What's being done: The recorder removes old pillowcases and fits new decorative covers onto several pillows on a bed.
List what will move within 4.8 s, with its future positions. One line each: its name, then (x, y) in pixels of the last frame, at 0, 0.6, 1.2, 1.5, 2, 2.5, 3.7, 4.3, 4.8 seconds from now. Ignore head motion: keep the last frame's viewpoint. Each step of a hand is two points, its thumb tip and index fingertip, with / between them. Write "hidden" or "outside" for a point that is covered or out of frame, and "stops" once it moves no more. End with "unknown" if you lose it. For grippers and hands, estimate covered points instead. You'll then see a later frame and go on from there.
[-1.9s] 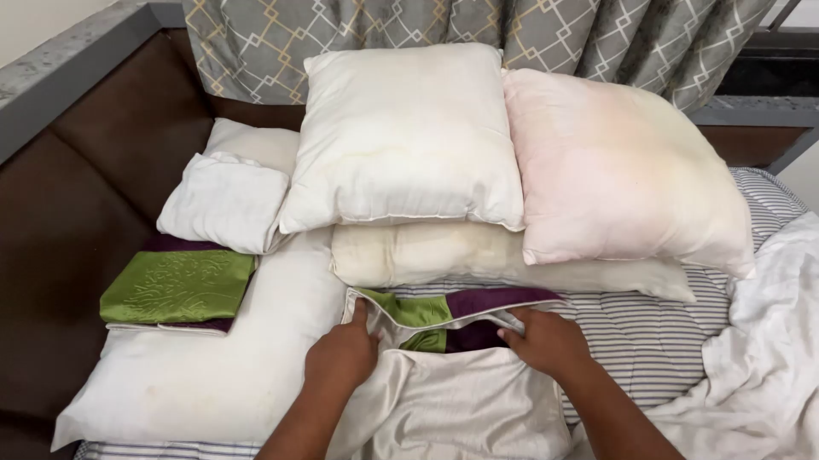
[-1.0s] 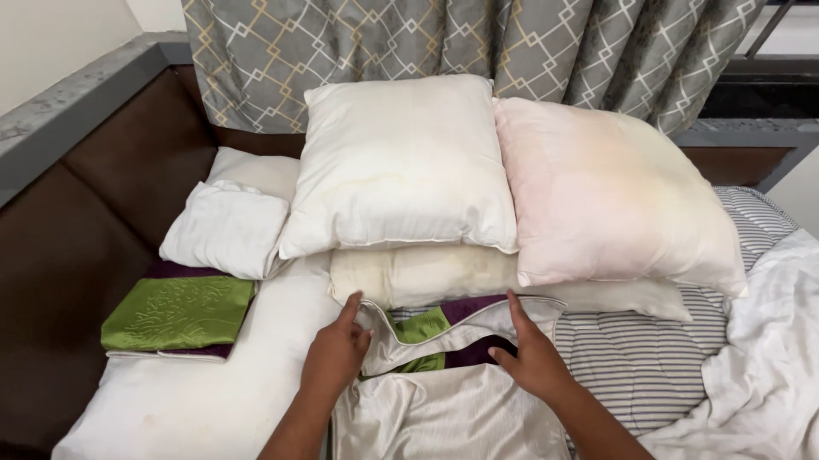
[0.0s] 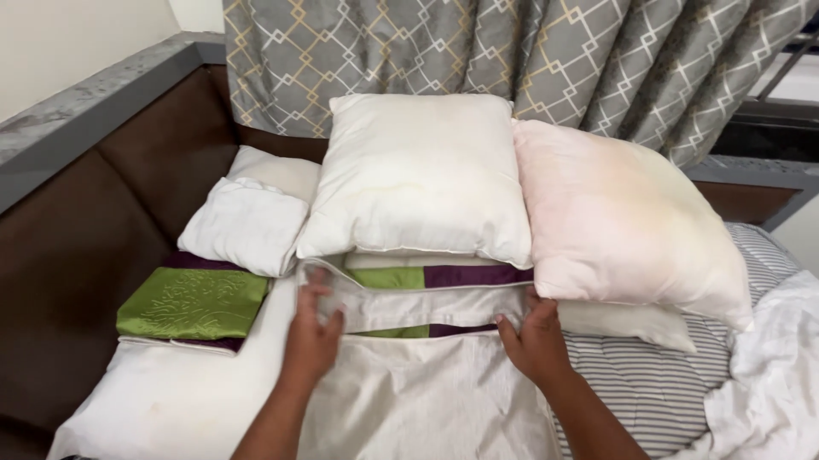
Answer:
satin cushion cover, cream with green and purple front: (425, 364) (426, 360) (430, 354) (439, 353) (442, 353) (444, 359) (447, 356) (454, 358) (443, 393)
pink and cream square pillow: (624, 221) (624, 221) (624, 221) (624, 221) (624, 221) (624, 221) (632, 234) (641, 221) (540, 205)
left hand: (339, 310)/(328, 293) (352, 335)/(349, 294) (356, 339)/(352, 295) (362, 318)/(355, 258) (354, 309)/(351, 263) (376, 314)/(366, 266) (374, 316)/(364, 269) stops
right hand: (501, 317)/(538, 293) (467, 332)/(507, 272) (488, 341)/(514, 285) (507, 322)/(541, 282) (542, 308)/(548, 301) (516, 320)/(556, 287) (615, 314)/(658, 232) (638, 287)/(643, 232) (524, 307)/(559, 260)

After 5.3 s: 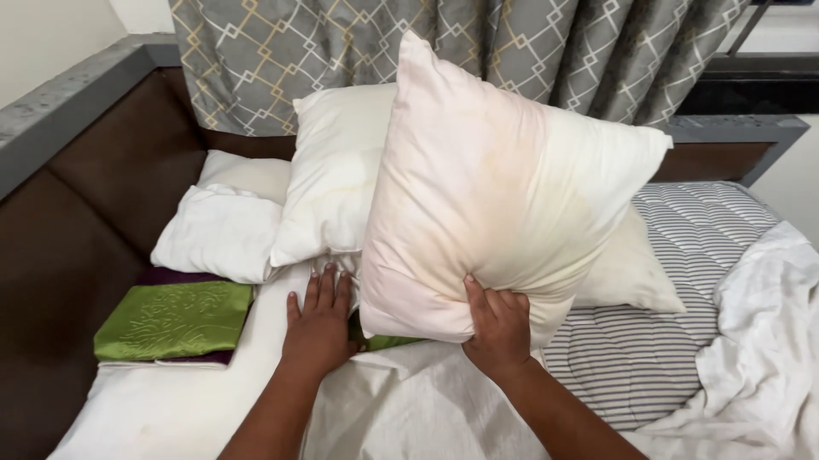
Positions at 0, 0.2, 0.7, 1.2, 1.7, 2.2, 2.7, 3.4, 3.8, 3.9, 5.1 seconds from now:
satin cushion cover, cream with green and purple front: (403, 396) (407, 398) (421, 400) (443, 391) (438, 394) (439, 402) (442, 397) (467, 399) (503, 407) (504, 408) (483, 426)
pink and cream square pillow: (493, 204) (497, 201) (483, 218) (496, 235) (455, 215) (486, 280) (475, 253) (475, 249) (496, 257) (496, 254) (509, 270)
left hand: (362, 345)/(343, 274) (359, 366)/(345, 301) (374, 331)/(360, 309) (360, 333)/(345, 325) (349, 332)/(337, 323) (336, 331)/(337, 325) (337, 336)/(337, 335) (379, 341)/(377, 331) (417, 353)/(415, 347) (415, 345)/(412, 334) (408, 349)/(404, 336)
right hand: (473, 317)/(469, 274) (465, 318)/(467, 279) (457, 330)/(448, 300) (510, 315)/(532, 281) (501, 304)/(535, 268) (487, 326)/(486, 299) (493, 323)/(493, 305) (522, 316)/(515, 303) (574, 331)/(570, 303) (569, 330)/(573, 295) (551, 393)/(560, 388)

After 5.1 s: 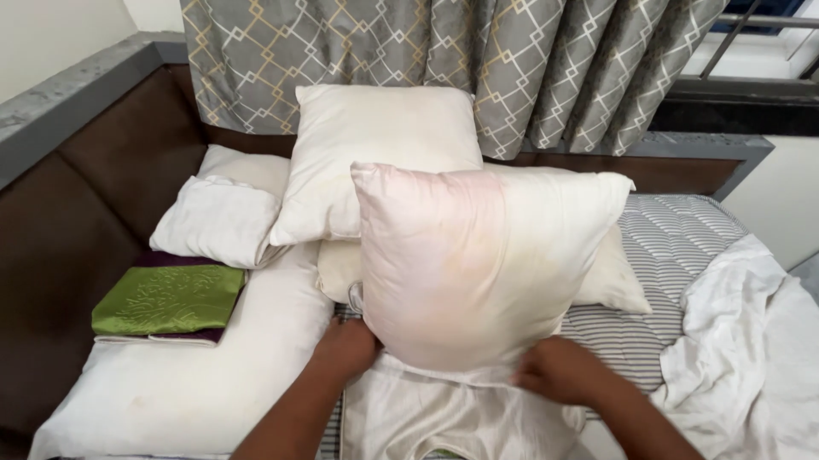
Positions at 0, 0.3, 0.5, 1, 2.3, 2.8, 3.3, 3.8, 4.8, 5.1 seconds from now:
satin cushion cover, cream with green and purple front: (450, 411) (410, 418) (412, 418) (405, 409) (437, 387) (459, 390) (458, 362) (448, 356) (442, 390) (438, 395)
pink and cream square pillow: (480, 264) (475, 259) (476, 259) (475, 260) (470, 240) (466, 244) (461, 206) (453, 217) (469, 289) (456, 303)
left hand: (383, 338)/(379, 327) (385, 363)/(374, 336) (363, 367)/(365, 331) (349, 341)/(354, 337) (357, 318)/(359, 307) (381, 339)/(393, 334) (363, 306)/(383, 297) (362, 297)/(386, 287) (374, 297)/(364, 271) (387, 281)/(380, 266)
right hand: (514, 380)/(523, 377) (413, 371)/(391, 342) (412, 354)/(391, 312) (404, 362)/(403, 359) (535, 337)/(528, 325) (551, 312)/(548, 286) (558, 284)/(541, 282) (553, 286)/(537, 288) (590, 260)/(626, 222) (434, 354)/(435, 254)

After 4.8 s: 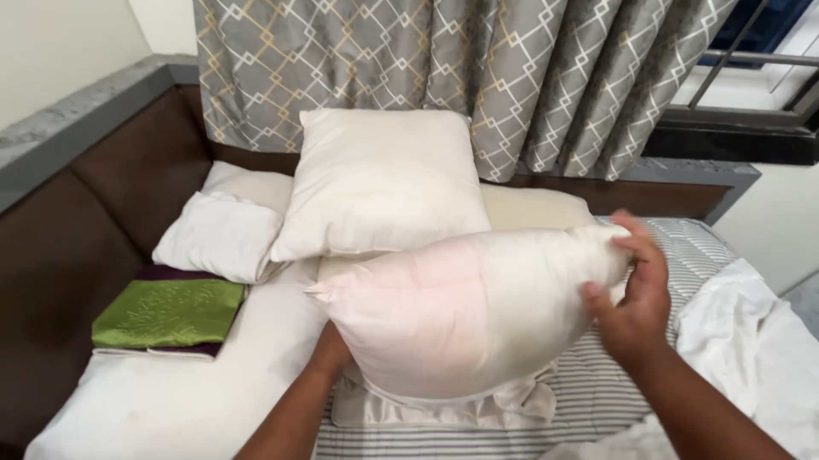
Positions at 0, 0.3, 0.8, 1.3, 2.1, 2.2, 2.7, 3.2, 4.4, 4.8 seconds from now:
satin cushion cover, cream with green and purple front: (442, 409) (437, 413) (416, 395) (350, 381) (393, 391) (393, 390) (344, 379) (346, 382) (352, 262) (355, 276)
pink and cream square pillow: (467, 307) (454, 320) (468, 309) (448, 325) (458, 318) (454, 318) (466, 312) (439, 318) (444, 324) (449, 316)
left hand: (374, 315)/(365, 289) (387, 299)/(380, 284) (393, 242)/(396, 247) (395, 236)/(393, 239) (349, 291)/(359, 254) (353, 293)/(369, 253) (361, 288)/(367, 266) (353, 264)/(349, 265) (347, 293)/(341, 283) (376, 323)/(373, 325)
right hand: (583, 279)/(615, 242) (433, 370)/(434, 272) (455, 332)/(426, 288) (424, 326)/(434, 320) (451, 327)/(420, 286) (447, 325)/(415, 287) (386, 359)/(392, 286) (376, 362)/(383, 332) (359, 350)/(363, 293) (357, 331)/(350, 293)

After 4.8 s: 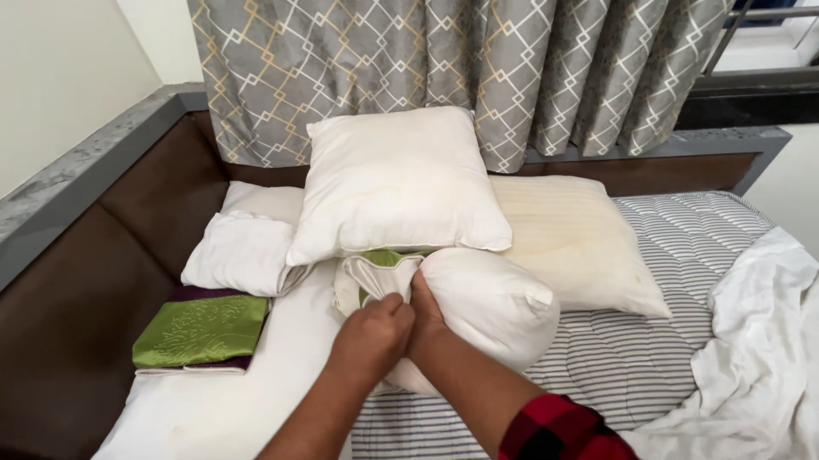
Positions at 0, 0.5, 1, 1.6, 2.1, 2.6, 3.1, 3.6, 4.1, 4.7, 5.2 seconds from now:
satin cushion cover, cream with green and purple front: (377, 279) (392, 269) (417, 262) (454, 281) (439, 283) (463, 281) (380, 293) (430, 285) (375, 284) (382, 279) (416, 278)
pink and cream square pillow: (476, 313) (477, 325) (479, 331) (482, 353) (488, 364) (483, 361) (484, 355) (480, 352) (494, 351) (500, 357) (499, 359)
left hand: (401, 322)/(399, 325) (376, 301)/(375, 285) (400, 272)/(396, 282) (416, 277)/(425, 281) (410, 286)/(407, 286) (432, 276)/(428, 273) (458, 309)/(454, 304) (452, 326)/(455, 317) (469, 280)/(481, 263) (500, 286)/(493, 278) (492, 314)/(484, 312)
right hand: (386, 333)/(377, 296) (409, 352)/(394, 327) (479, 330)/(502, 285) (450, 372)/(466, 318) (435, 393)/(446, 338) (437, 396)/(448, 338) (418, 365)/(419, 334) (406, 348)/(403, 322) (476, 377)/(483, 325) (461, 405)/(459, 355) (462, 387)/(454, 340)

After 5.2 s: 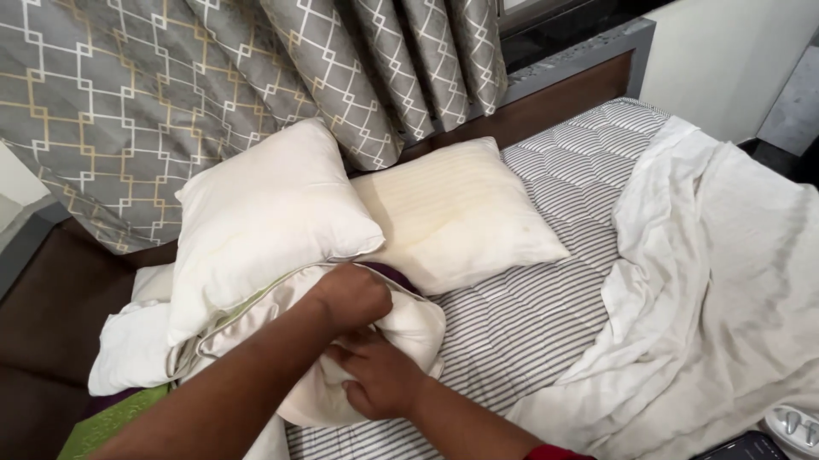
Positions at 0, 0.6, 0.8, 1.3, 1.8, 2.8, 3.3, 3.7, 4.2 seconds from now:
satin cushion cover, cream with green and purple front: (275, 304) (284, 300) (277, 297) (229, 322) (362, 254) (280, 279) (256, 306) (266, 307) (260, 305)
pink and cream square pillow: (377, 348) (396, 323) (392, 321) (362, 329) (346, 340) (389, 319) (378, 310) (363, 324) (356, 336)
left hand: (367, 305)/(361, 306) (359, 344)/(354, 341) (332, 344)/(331, 340) (313, 265)/(315, 248) (332, 253)/(332, 249) (352, 307)/(340, 315) (332, 275)/(329, 274) (340, 274)/(334, 277) (357, 284)/(351, 282)
right hand: (348, 390)/(324, 349) (315, 357)/(309, 334) (299, 349)/(295, 326) (326, 359)/(315, 326) (321, 387)/(332, 308) (290, 365)/(297, 324) (290, 362)/(286, 330) (330, 372)/(323, 344) (324, 354)/(334, 313)

